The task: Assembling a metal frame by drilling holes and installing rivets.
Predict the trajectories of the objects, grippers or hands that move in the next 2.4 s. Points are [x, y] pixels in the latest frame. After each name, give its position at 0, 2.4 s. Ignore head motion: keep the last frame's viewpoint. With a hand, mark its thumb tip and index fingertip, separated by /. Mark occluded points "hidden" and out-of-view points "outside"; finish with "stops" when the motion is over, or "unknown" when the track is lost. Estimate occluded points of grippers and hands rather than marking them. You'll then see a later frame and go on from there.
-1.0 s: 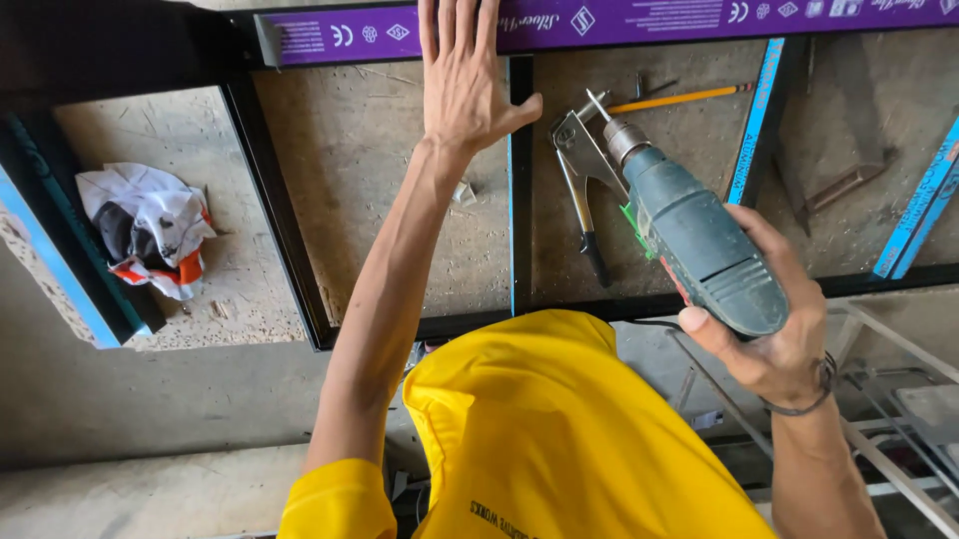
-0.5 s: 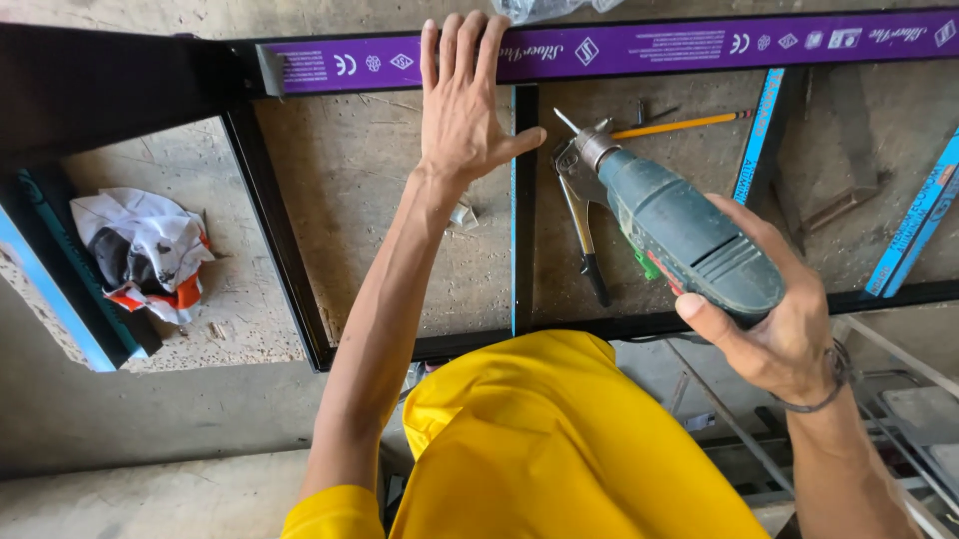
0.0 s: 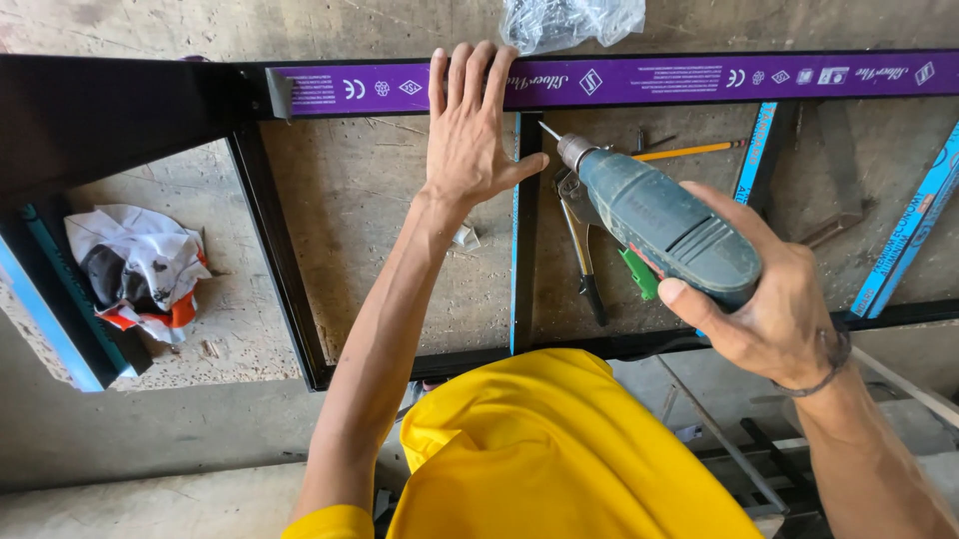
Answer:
teal electric drill: [659, 222] [729, 319]
left hand: [549, 157]/[510, 49] [550, 158]/[500, 31]
right hand: [672, 288]/[693, 191] [737, 379]/[772, 293]

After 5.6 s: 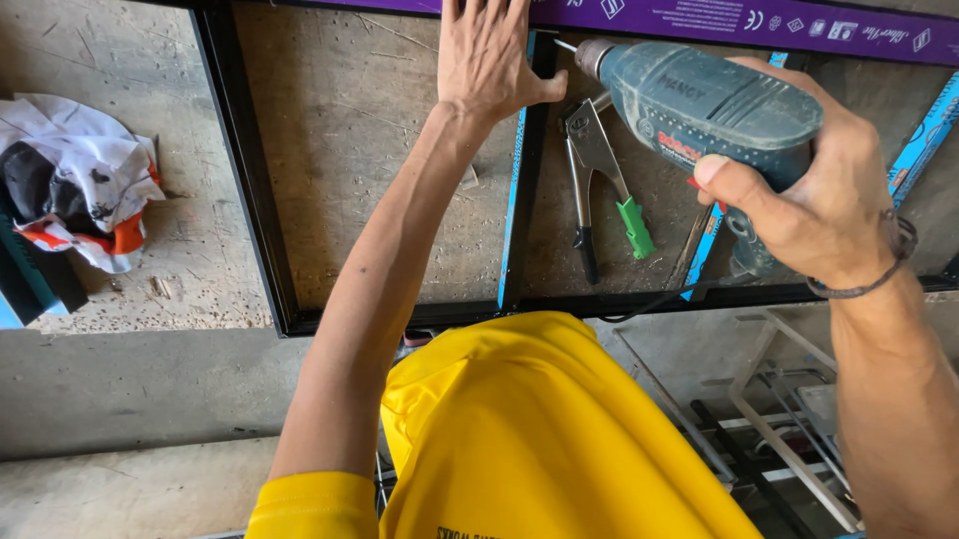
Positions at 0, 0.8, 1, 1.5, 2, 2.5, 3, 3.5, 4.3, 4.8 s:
teal electric drill: [704, 108] [663, 73] [654, 64] [657, 64] [657, 73] [642, 100] [635, 109] [623, 127] stops
right hand: [704, 163]/[718, 80] [647, 111]/[664, 18] [633, 107]/[642, 14] [638, 111]/[649, 13] [642, 116]/[649, 17] [640, 147]/[644, 35] [640, 157]/[632, 47] [640, 173]/[627, 60] stops

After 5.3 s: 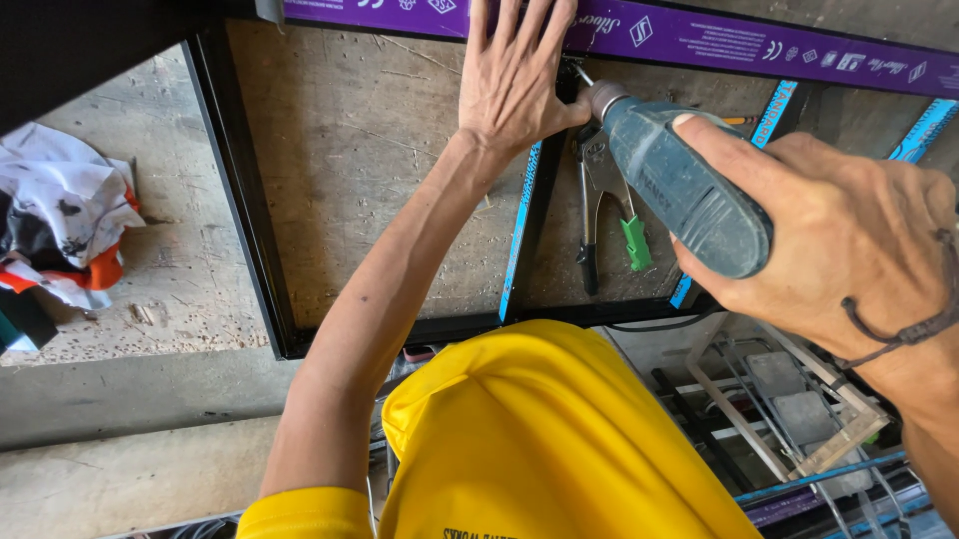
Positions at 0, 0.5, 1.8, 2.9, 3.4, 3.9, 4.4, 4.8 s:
teal electric drill: [679, 180] [679, 184] [682, 176] [676, 177] [665, 170] outside [833, 223] [816, 218]
left hand: [605, 92]/outside [606, 94]/outside [603, 87]/outside [605, 86]/outside [600, 83]/outside [588, 92]/outside [578, 79]/outside outside
right hand: [690, 242]/[686, 120] [688, 243]/[687, 126] [692, 242]/[685, 120] [699, 242]/[677, 124] [688, 236]/[664, 123] [920, 365]/[953, 296] [765, 263]/[842, 219] [754, 253]/[835, 211]

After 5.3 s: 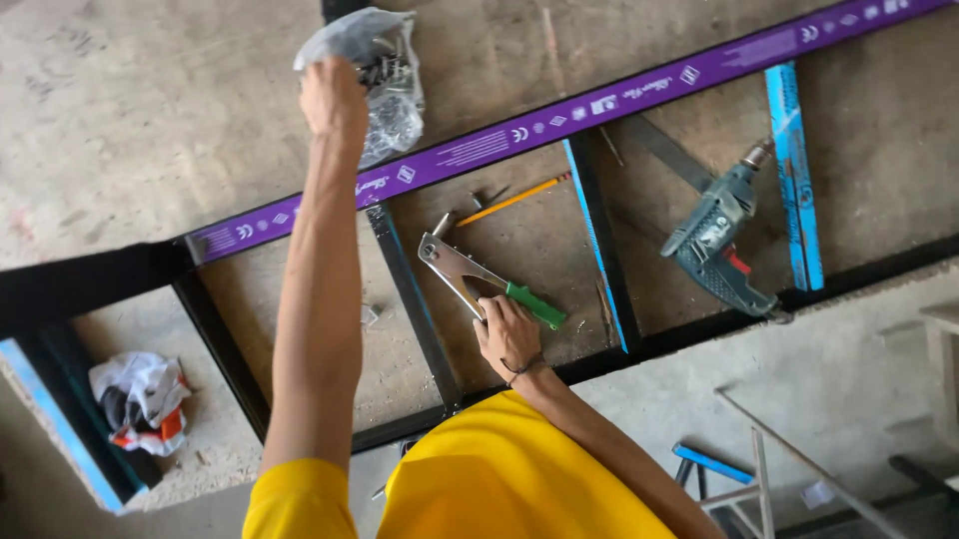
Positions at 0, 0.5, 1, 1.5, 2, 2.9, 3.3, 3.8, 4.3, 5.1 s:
hand rivet gun with green and black grips: [474, 279] [606, 322] [512, 341] [479, 350] [417, 356] [458, 237] [449, 235] [447, 224] [445, 213] [452, 210]
small silver blind rivet: hidden hidden [445, 282] [363, 339] [364, 272] [384, 203] [377, 204] hidden hidden hidden
left hand: [353, 93]/[349, 84] [323, 71]/[328, 58] [410, 270]/[416, 258] [334, 340]/[329, 325] [411, 411]/[307, 321] [407, 232]/[332, 166] stops
right hand: [479, 321]/[481, 302] [596, 340]/[570, 301] [527, 352]/[481, 359] [494, 367]/[455, 379] [438, 394]/[432, 388] [441, 260]/[469, 276] [430, 260]/[462, 256] [431, 252]/[459, 228] [442, 238]/[453, 213] [492, 231]/[474, 205]

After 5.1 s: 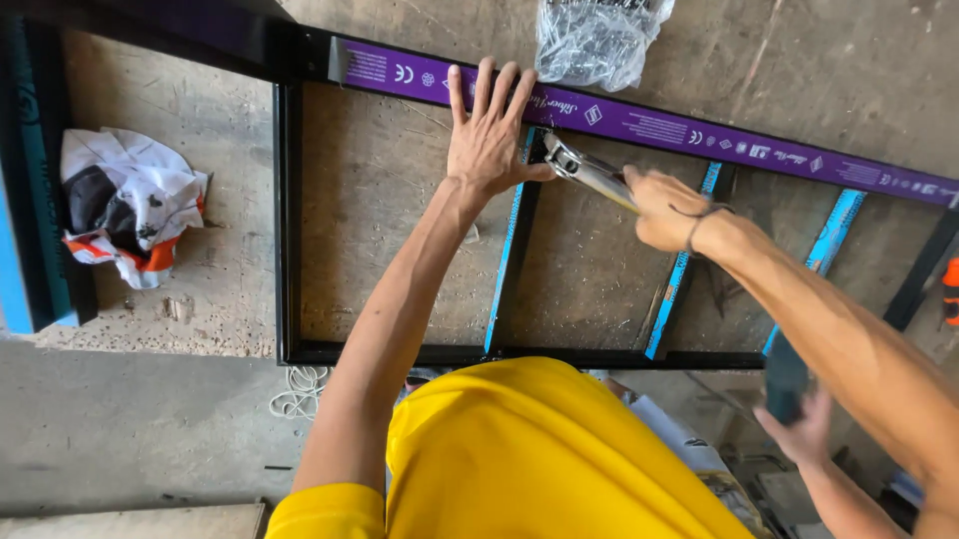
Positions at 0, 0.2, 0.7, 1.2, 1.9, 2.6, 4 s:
hand rivet gun with green and black grips: [602, 180] [600, 179] [603, 174] [597, 181] [595, 186] [591, 184] [660, 478]
right hand: [648, 221]/[629, 187] [631, 202]/[617, 176] [593, 192]/[619, 197] [630, 224]/[627, 220] [571, 210]/[595, 206] [619, 222]/[607, 210] [640, 474]/[658, 499]

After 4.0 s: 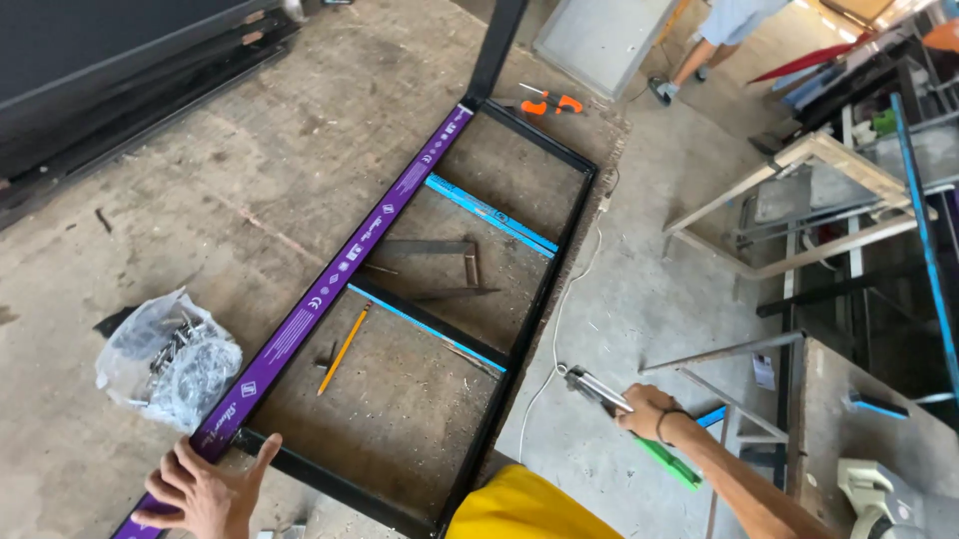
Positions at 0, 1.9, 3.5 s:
hand rivet gun with green and black grips: [620, 407] [386, 421] [392, 413]
left hand: [282, 443]/[180, 443] outside outside
right hand: [615, 423]/[639, 418] [420, 437]/[403, 429] [438, 343]/[437, 326]

